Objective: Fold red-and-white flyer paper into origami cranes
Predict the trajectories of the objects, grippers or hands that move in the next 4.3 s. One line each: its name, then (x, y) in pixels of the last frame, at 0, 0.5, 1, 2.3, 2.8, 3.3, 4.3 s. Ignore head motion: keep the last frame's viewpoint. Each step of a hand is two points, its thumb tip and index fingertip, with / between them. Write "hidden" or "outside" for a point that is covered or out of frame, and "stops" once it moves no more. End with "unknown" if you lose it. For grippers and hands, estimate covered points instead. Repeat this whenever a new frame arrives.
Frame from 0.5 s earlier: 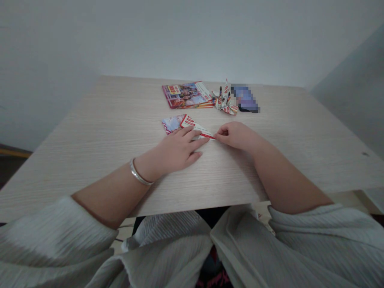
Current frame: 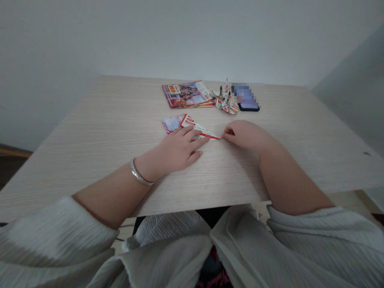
folded red-and-white flyer sheet: (190, 126) (187, 123) (187, 123) (187, 122) (187, 124) (186, 124) (183, 121)
left hand: (201, 151)/(208, 139) (200, 149)/(204, 136) (200, 148)/(205, 136) (203, 150)/(199, 139) (187, 140)/(178, 146) (180, 138)/(170, 140) (196, 136)/(193, 138)
right hand: (223, 135)/(226, 140) (218, 135)/(212, 137) (223, 136)/(216, 139) (214, 134)/(212, 137) (215, 135)/(212, 138) (215, 134)/(212, 137) (205, 135)/(202, 136)

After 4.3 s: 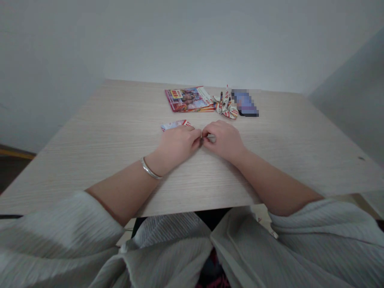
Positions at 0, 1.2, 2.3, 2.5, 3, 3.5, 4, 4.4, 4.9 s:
folded red-and-white flyer sheet: (185, 125) (180, 120) (192, 132) (196, 135) (198, 139) (201, 138) (201, 143) stops
left hand: (197, 139)/(194, 140) (197, 138)/(195, 139) (178, 129)/(179, 127) (188, 139)/(190, 130) (188, 142)/(194, 132) (192, 139)/(194, 129) (188, 128)/(187, 123) (180, 131)/(183, 131) (203, 149)/(203, 128)
right hand: (205, 138)/(203, 139) (204, 138)/(204, 141) (222, 136)/(220, 139) (225, 133)/(219, 135) (213, 141)/(205, 134) (220, 137)/(212, 144) (214, 136)/(212, 141) (217, 143)/(209, 137) (208, 146)/(202, 131)

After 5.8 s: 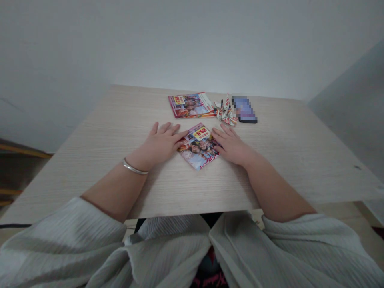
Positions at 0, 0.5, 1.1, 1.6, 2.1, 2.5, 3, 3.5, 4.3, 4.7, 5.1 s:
folded red-and-white flyer sheet: (199, 146) (200, 147) (200, 143) (203, 136) (203, 135) (202, 136) (201, 139) (198, 135) (196, 135) (199, 136) (200, 136)
left hand: (182, 142)/(187, 132) (193, 161)/(195, 143) (189, 146)/(187, 146) (193, 149)/(195, 146) (190, 149)/(195, 146) (190, 144)/(194, 142) (191, 147)/(195, 138) (196, 157)/(203, 151) (200, 165)/(206, 149) (202, 164)/(206, 154) (203, 164)/(209, 156)
right hand: (213, 147)/(209, 133) (206, 162)/(201, 145) (204, 158)/(199, 149) (213, 145)/(203, 145) (212, 148)/(207, 149) (211, 149)/(207, 153) (209, 151)/(203, 156) (216, 139)/(210, 140) (210, 135)/(208, 130) (208, 136)/(211, 117) (205, 135)/(210, 120)

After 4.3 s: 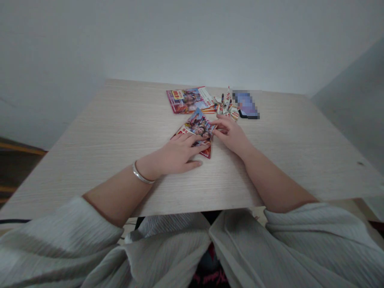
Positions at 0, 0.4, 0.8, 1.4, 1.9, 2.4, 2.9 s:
folded red-and-white flyer sheet: (197, 131) (200, 132) (201, 133) (203, 133) (201, 135) (201, 140) (201, 139)
left hand: (201, 163)/(207, 146) (204, 162)/(208, 152) (205, 162)/(210, 153) (203, 159)/(206, 152) (200, 156)/(204, 145) (202, 156)/(201, 121) (195, 143)/(201, 114)
right hand: (212, 132)/(209, 126) (210, 132)/(212, 112) (207, 132)/(211, 115) (212, 133)/(215, 131) (211, 134)/(214, 133) (211, 140)/(209, 140) (214, 141)/(216, 142)

